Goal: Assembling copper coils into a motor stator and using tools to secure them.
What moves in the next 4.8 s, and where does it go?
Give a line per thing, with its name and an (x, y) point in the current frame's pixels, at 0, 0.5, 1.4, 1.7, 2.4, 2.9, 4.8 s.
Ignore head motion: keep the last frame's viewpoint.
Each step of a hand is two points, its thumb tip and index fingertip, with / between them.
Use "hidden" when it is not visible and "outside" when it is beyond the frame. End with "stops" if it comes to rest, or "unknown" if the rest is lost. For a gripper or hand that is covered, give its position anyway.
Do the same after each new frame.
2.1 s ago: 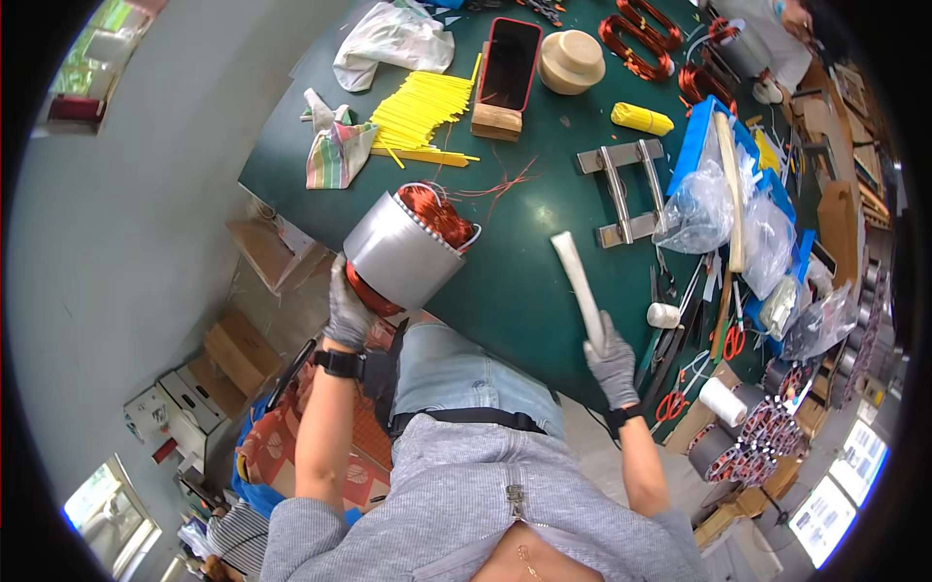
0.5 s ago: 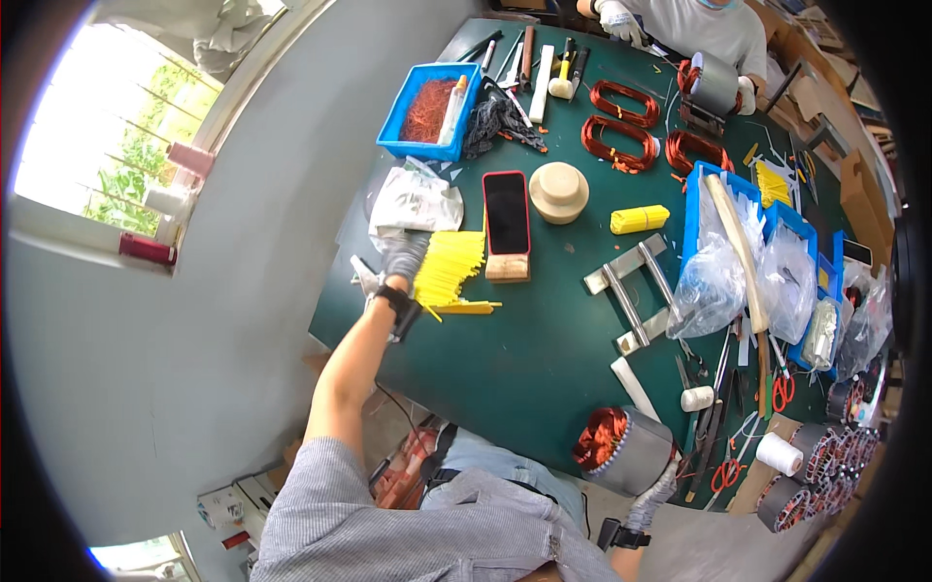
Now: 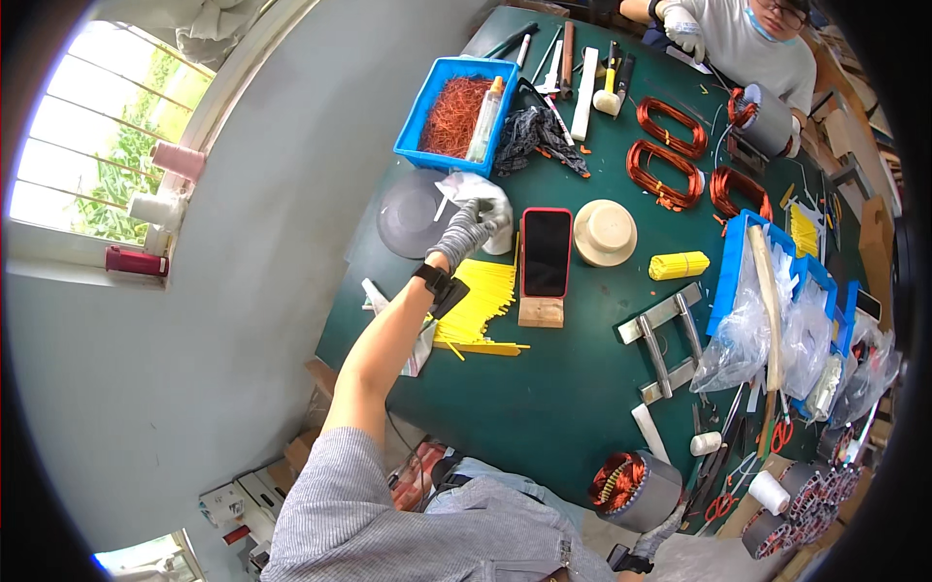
steel motor stator with copper windings: (636, 490) (636, 498) (635, 503) (623, 503) (626, 475) (617, 471) (602, 455)
round gray turntable disc: (415, 212) (404, 214) (388, 219) (373, 235) (422, 335) (540, 393) (585, 389)
thin white insulation strip: (443, 204) (443, 204) (372, 222) (363, 242) (488, 345) (586, 427) (428, 384)
left hand: (482, 214)/(473, 199) (407, 265)/(405, 234) (362, 207)/(354, 206) (337, 227)/(342, 230) (366, 337)/(366, 323) (512, 363)/(505, 353) (581, 402)/(585, 405)
right hand: (684, 505)/(680, 491) (685, 513)/(682, 500) (682, 520)/(680, 509) (676, 516)/(673, 505) (676, 492)/(667, 481) (648, 495)/(647, 484) (610, 496)/(619, 479)

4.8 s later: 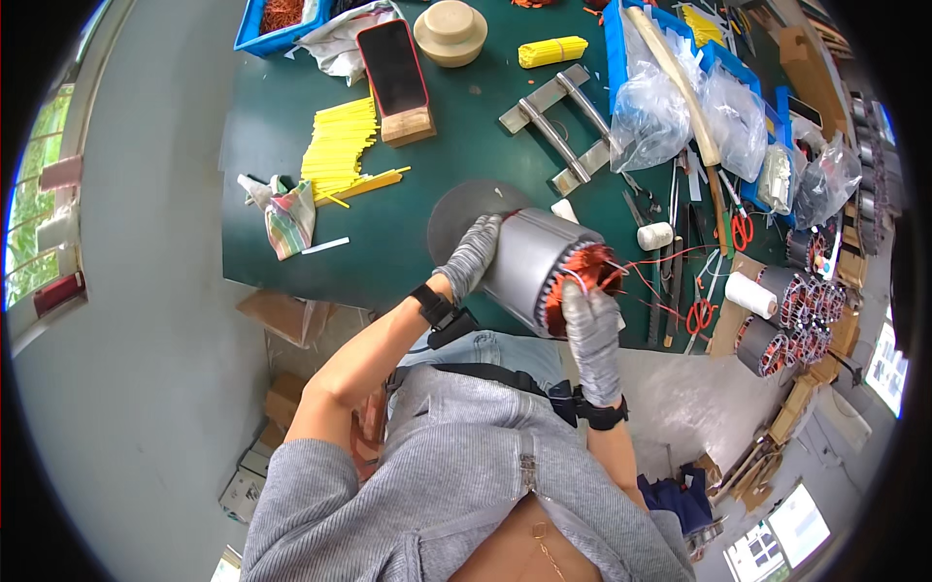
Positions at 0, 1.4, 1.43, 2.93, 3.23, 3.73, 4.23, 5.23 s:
steel motor stator with copper windings: (542, 271) (497, 267) (495, 269) (483, 256) (484, 255) (495, 255) (483, 243) (488, 241)
left hand: (496, 215)/(506, 222) (449, 208)/(462, 199) (424, 196)/(438, 187) (457, 270)/(417, 210) (459, 286)/(423, 203) (433, 261)/(398, 216) (487, 280)/(479, 260) (486, 284)/(483, 265)
right hand: (564, 311)/(566, 285) (607, 259)/(564, 252) (616, 264)/(577, 259) (526, 269)/(517, 250) (542, 331)/(542, 301) (572, 326)/(579, 305) (756, 520)/(761, 511) outside

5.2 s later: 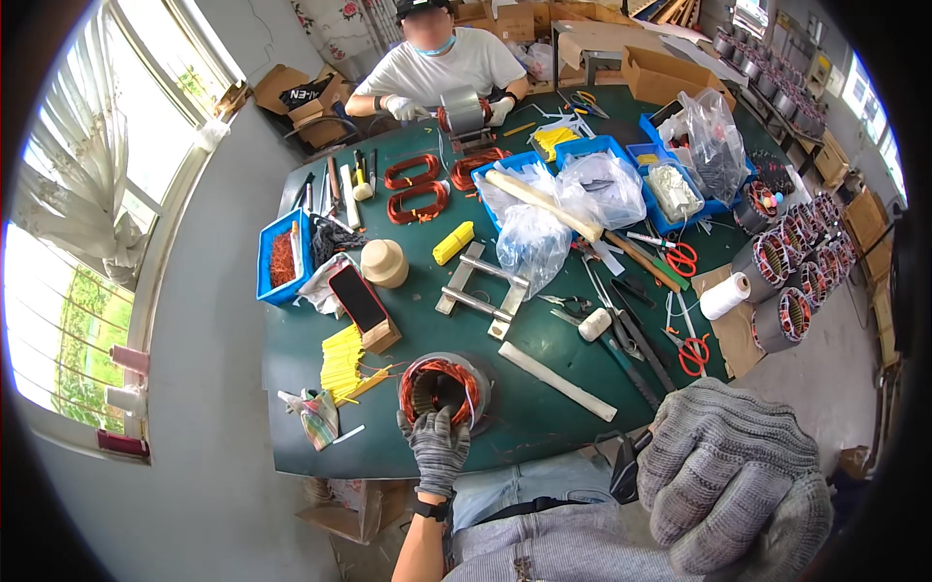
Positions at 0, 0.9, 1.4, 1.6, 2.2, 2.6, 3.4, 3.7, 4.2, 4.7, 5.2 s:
long white plastic stick: (558, 383) (558, 383) (558, 383) (558, 383) (549, 377) (555, 360) stops
white-headed mallet with green handle: (609, 343) (609, 343) (609, 343) (609, 343) (609, 343) (609, 343) (611, 335) (554, 357) (425, 356) (478, 366) (480, 347)
left hand: (461, 426)/(450, 411) (468, 431)/(458, 422) (469, 434)/(459, 425) (469, 432)/(458, 423) (463, 433)/(453, 428) (458, 430)/(449, 418) (478, 417)/(463, 399) (470, 424)/(457, 406) (483, 408)/(474, 379) (485, 414)/(491, 389) (467, 421)/(478, 403)
right hand: outside/(695, 562) (546, 371)/(549, 366) (578, 391)/(583, 376) (580, 386)/(584, 375) (574, 400)/(576, 378) (622, 366)/(634, 345) (634, 360)/(638, 344) (610, 382)/(610, 371) (511, 356)/(509, 338) (558, 352)/(564, 331) (538, 361)/(544, 344)

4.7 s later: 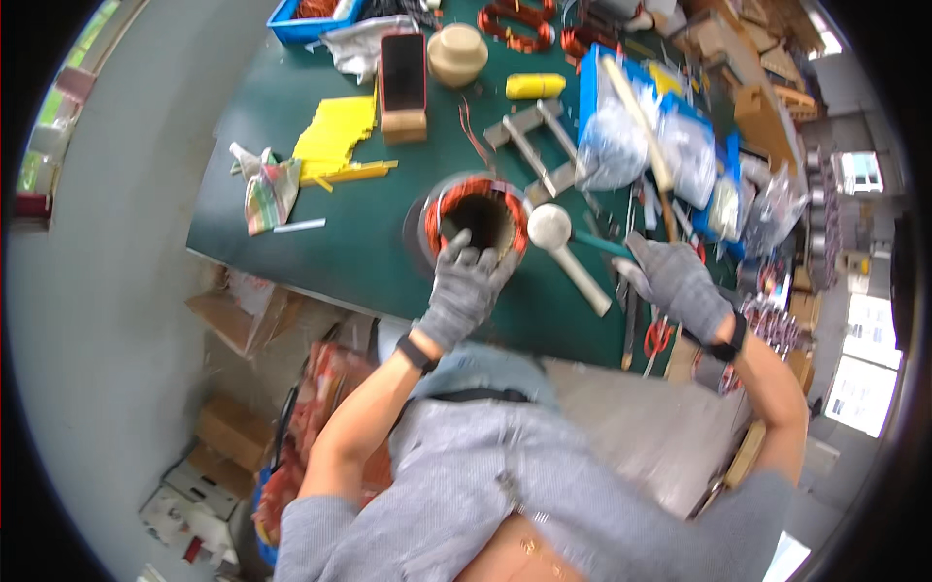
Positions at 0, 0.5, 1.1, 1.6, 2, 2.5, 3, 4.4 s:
white-headed mallet with green handle: (572, 234) (604, 223) (512, 162) (566, 160) (587, 213) (559, 277) (459, 173) (566, 219)
left hand: (491, 277)/(513, 254) (471, 276)/(497, 262) (501, 279)/(507, 248) (486, 282)/(494, 258) (476, 287)/(499, 277) (457, 277)/(483, 277) (492, 286)/(498, 250) (458, 264)/(452, 248)
right hand: (623, 267)/(634, 250) (605, 263)/(614, 249) (524, 230)/(537, 203) (634, 237)/(629, 212) (636, 263)/(642, 246) (568, 311)/(575, 299) (570, 230)/(570, 194) (614, 281)/(610, 260)

